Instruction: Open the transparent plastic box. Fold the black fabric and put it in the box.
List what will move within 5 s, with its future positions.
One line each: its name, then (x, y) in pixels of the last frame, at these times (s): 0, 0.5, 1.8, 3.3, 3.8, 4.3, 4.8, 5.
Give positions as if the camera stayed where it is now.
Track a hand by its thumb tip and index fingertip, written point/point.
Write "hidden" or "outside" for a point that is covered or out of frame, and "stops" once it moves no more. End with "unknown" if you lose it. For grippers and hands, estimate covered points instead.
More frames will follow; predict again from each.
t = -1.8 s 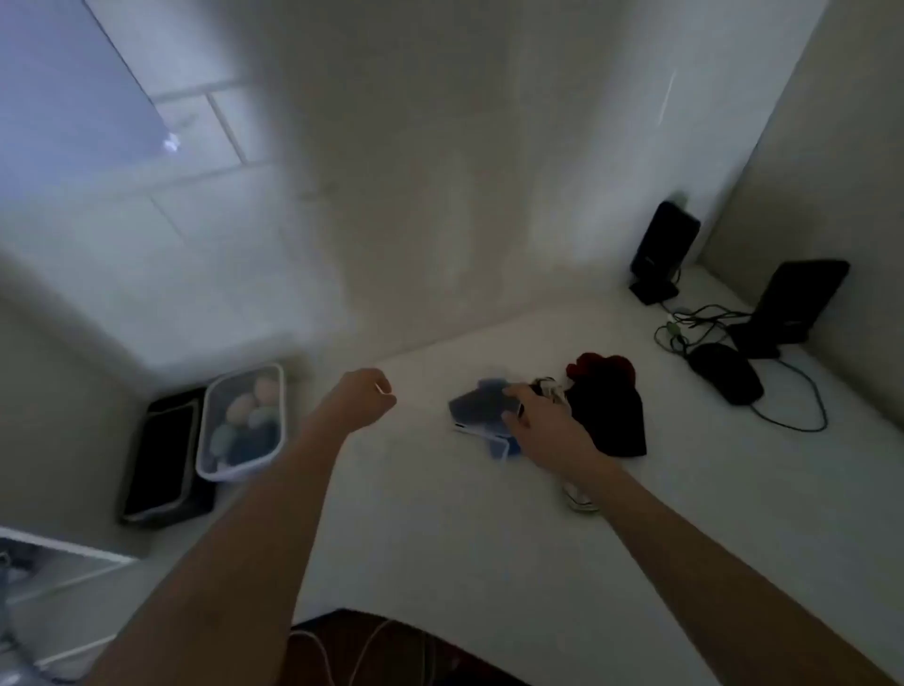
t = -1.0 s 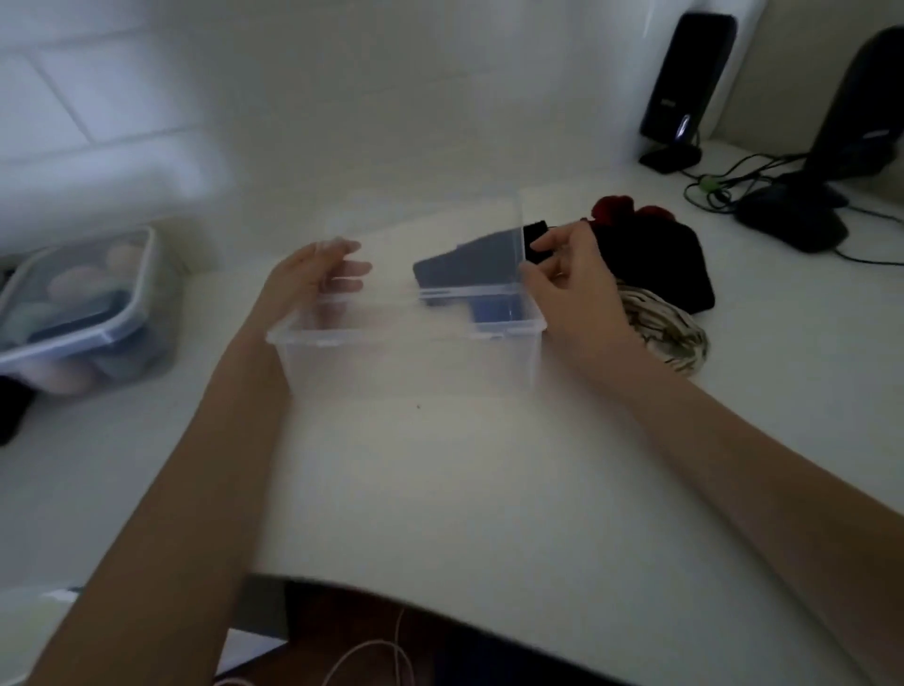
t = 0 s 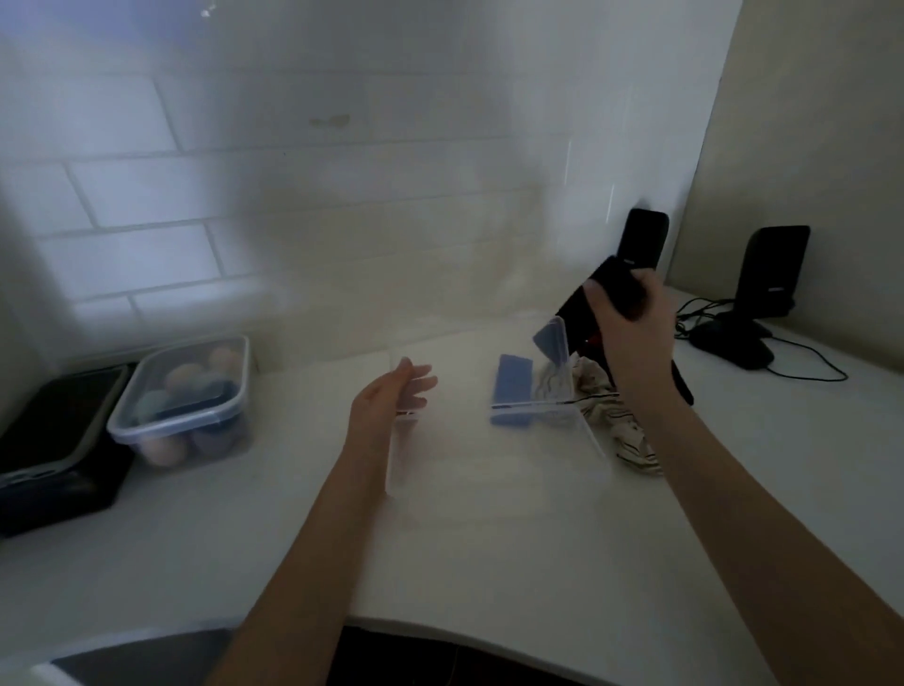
transparent plastic box with hinged lid: (487, 429) (545, 459) (585, 501) stops
black fabric band: (590, 304) (699, 326) (570, 391) (550, 408) (547, 403) (562, 403) (542, 409) (505, 453)
left hand: (405, 358)/(431, 369) (454, 368)/(476, 383) (547, 379)/(578, 389) (537, 387)/(564, 384) (555, 391)/(546, 355) (576, 426)/(563, 368) (497, 368)/(504, 352) (408, 368)/(439, 382)
right hand: (592, 283)/(612, 289) (725, 273)/(752, 280) (574, 370)/(571, 361) (566, 411)/(549, 430) (580, 397)/(560, 394) (571, 367)/(574, 381) (551, 412)/(562, 396) (512, 461)/(519, 438)

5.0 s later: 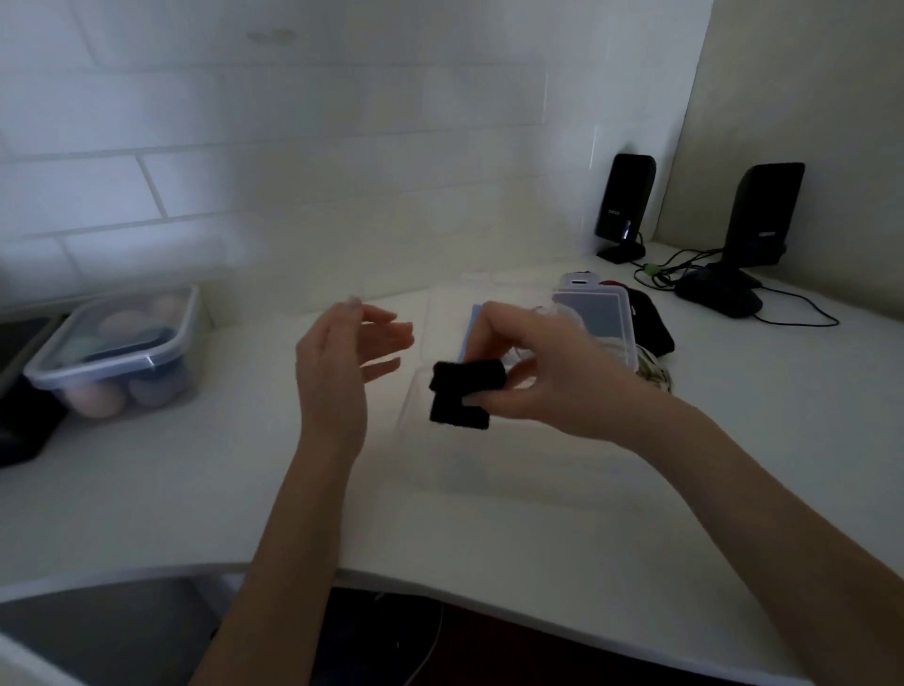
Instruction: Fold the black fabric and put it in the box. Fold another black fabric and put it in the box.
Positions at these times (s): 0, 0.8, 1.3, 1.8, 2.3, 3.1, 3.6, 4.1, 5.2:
transparent plastic box with hinged lid: (530, 441) (517, 415) (509, 416) (514, 419) (517, 418) (517, 413) (523, 405) (528, 411) (528, 435)
black fabric band: (463, 392) (449, 426) (432, 429) (444, 441) (452, 439) (440, 434) (443, 449) stops
black fabric band: (651, 330) (651, 330) (651, 330) (651, 330) (651, 330) (651, 330) (651, 330) (635, 321) (539, 287)
left hand: (356, 300)/(391, 317) (415, 347)/(424, 346) (412, 347)/(423, 343) (415, 353)/(426, 351) (412, 354)/(426, 352) (411, 354)/(425, 353) (354, 339)/(370, 327) (435, 352)/(450, 337) (550, 286)/(537, 209)
right hand: (466, 396)/(473, 370) (475, 433)/(462, 417) (441, 440)/(440, 412) (411, 430)/(433, 417) (450, 436)/(408, 409) (458, 431)/(457, 432) (625, 258)/(612, 268) (620, 351)/(637, 314) (546, 273)/(504, 224)

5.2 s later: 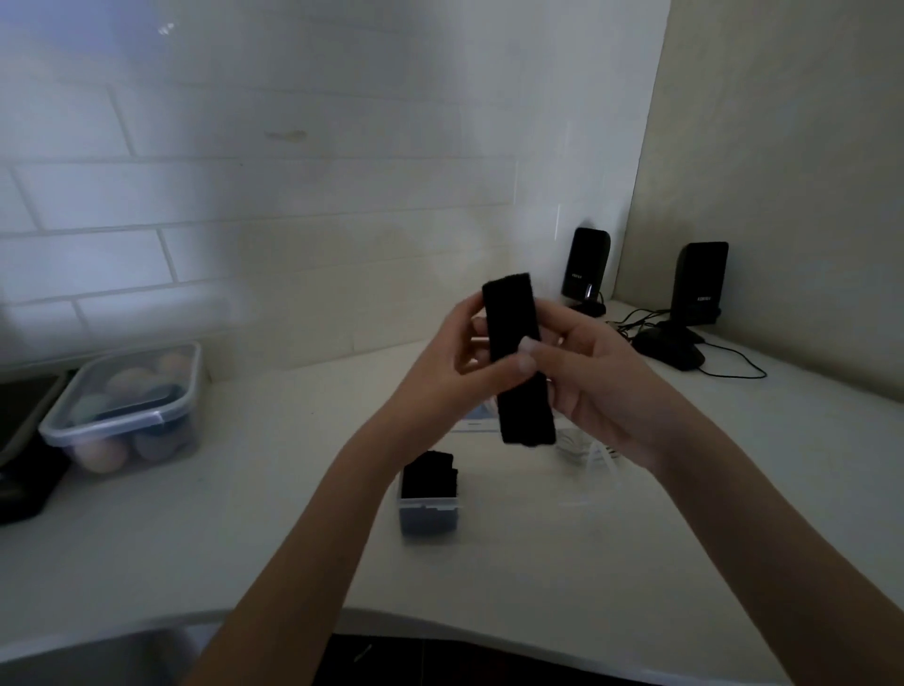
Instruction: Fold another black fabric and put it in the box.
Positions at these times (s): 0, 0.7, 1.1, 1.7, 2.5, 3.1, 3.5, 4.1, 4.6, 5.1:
black fabric band: (517, 359) (484, 401) (519, 402) (502, 393) (486, 425) (485, 412) (479, 414) (482, 423) (484, 479) (475, 499)
left hand: (525, 359)/(513, 294) (500, 392)/(514, 370) (534, 432)/(544, 420) (456, 341)/(501, 362) (483, 405)/(516, 388) (504, 417)/(516, 387) (492, 412)/(511, 382) (479, 391)/(478, 385) (473, 430)/(473, 433) (465, 447)/(471, 440)
right hand: (521, 347)/(487, 306) (484, 386)/(491, 363) (496, 379)/(501, 352) (508, 435)/(507, 405) (481, 417)/(506, 413) (480, 386)/(472, 365) (480, 375)/(481, 382) (480, 374)/(490, 387) (474, 433)/(490, 437) (476, 460)/(481, 458)

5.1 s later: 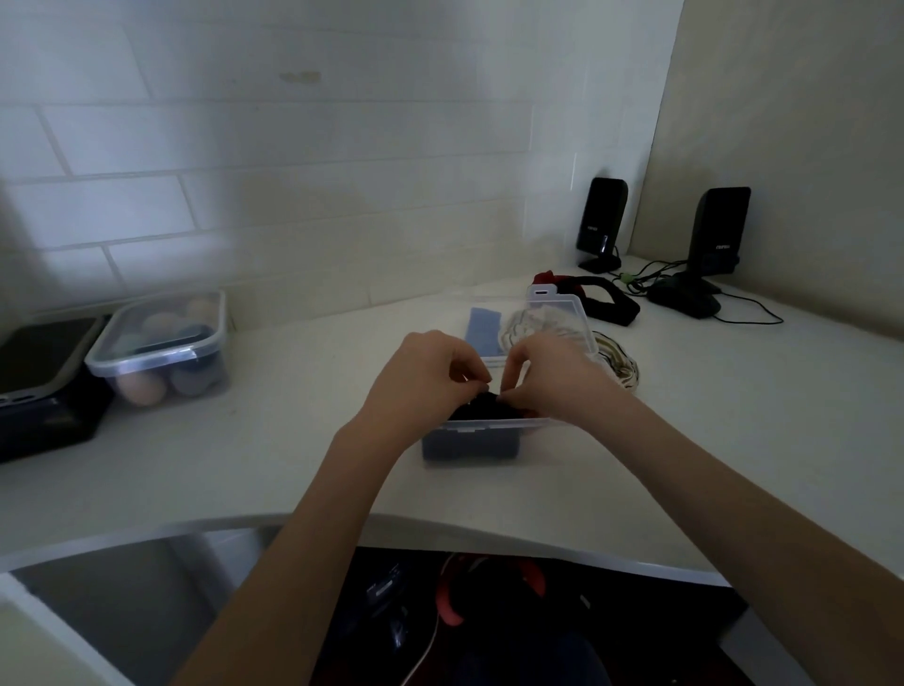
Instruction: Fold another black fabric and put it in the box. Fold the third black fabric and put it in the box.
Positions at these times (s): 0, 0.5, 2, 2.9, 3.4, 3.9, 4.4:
transparent plastic box with hinged lid: (525, 410) (525, 410) (520, 391) stops
black fabric band: (596, 297) (596, 297) (590, 304) (504, 287) (472, 278) (490, 284) (509, 273)
left hand: (484, 377)/(489, 372) (483, 381)/(491, 381) (414, 322)/(427, 314) (498, 238)/(515, 243) (474, 230)/(489, 226) (472, 240)/(492, 230) (479, 243)/(522, 259)
right hand: (494, 392)/(498, 390) (476, 435)/(473, 403) (606, 309)/(618, 306) (530, 251)/(517, 219) (505, 260)/(514, 247) (480, 302)/(493, 280) (499, 279)/(516, 258)

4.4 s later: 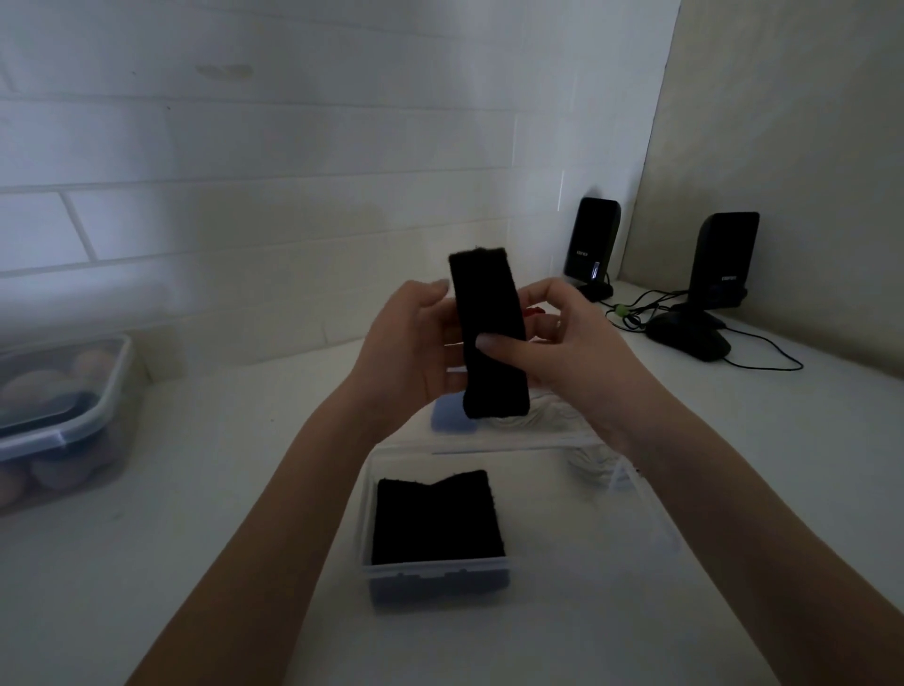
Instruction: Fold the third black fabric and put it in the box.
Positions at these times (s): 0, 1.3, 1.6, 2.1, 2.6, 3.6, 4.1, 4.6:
black fabric band: (490, 332) (472, 361) (479, 357) (486, 311) (500, 329) (507, 333) (496, 346) (481, 343)
left hand: (451, 291)/(507, 309) (459, 304)/(457, 263) (468, 299)/(472, 285) (495, 336)/(495, 305) (512, 370)/(519, 328) (531, 370)/(529, 323) (510, 367)/(523, 340) (497, 344)/(486, 315)
right hand: (477, 339)/(499, 308) (467, 378)/(479, 331) (462, 360)/(456, 355) (499, 335)/(480, 315) (507, 321)/(502, 315) (521, 352)/(491, 329) (506, 372)/(479, 360) (483, 330)/(479, 333)

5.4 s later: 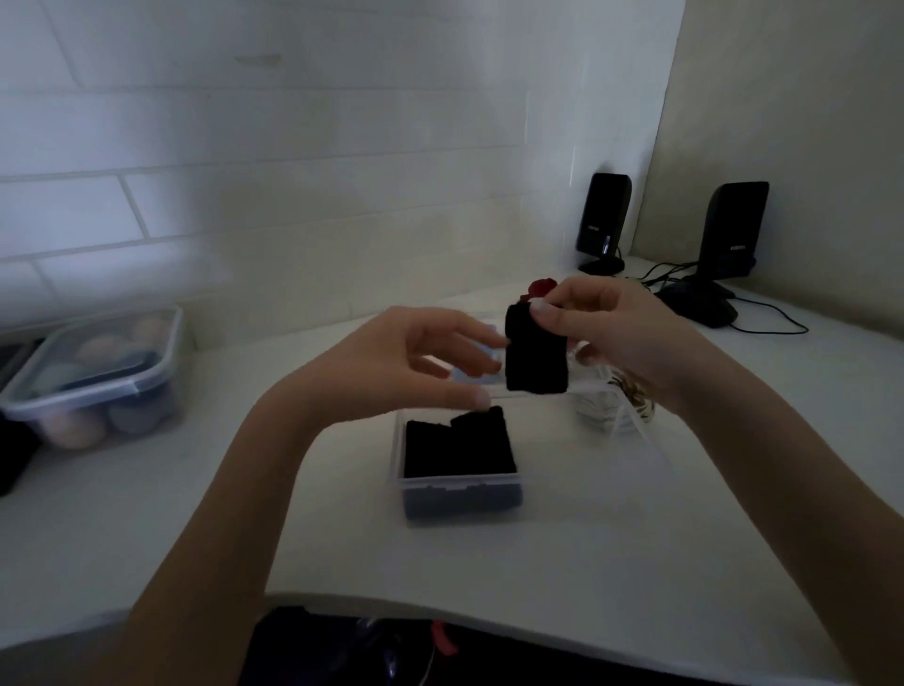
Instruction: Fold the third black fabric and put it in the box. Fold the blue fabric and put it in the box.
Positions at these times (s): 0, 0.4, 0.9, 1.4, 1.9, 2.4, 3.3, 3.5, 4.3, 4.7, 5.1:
black fabric band: (487, 457) (496, 461) (489, 469) (486, 482) (485, 484) (482, 470) stops
black fabric band: (535, 348) (566, 440) (551, 476) (548, 479) (546, 481) (544, 491) (555, 467) stops
blue fabric band: (473, 365) (473, 365) (473, 365) (473, 365) (473, 365) (473, 365) (468, 343) (433, 329) (484, 363) (515, 364) (538, 328)
left hand: (498, 404)/(512, 344) (497, 441)/(523, 415) (496, 431)/(524, 426) (522, 451)/(534, 435) (521, 461)/(520, 447) (468, 434)/(482, 427) (452, 361)/(460, 347) (400, 319)/(413, 310) (480, 255)/(476, 243) (506, 259)/(497, 259) (544, 342)/(531, 327)
right hand: (527, 308)/(531, 326) (547, 394)/(537, 394) (529, 432)/(527, 419) (527, 439)/(519, 439) (518, 442)/(513, 443) (509, 467)/(472, 442) (500, 469)/(455, 459) (501, 468)/(453, 454) (529, 380)/(493, 377) (514, 363)/(504, 345) (542, 323)/(530, 313)

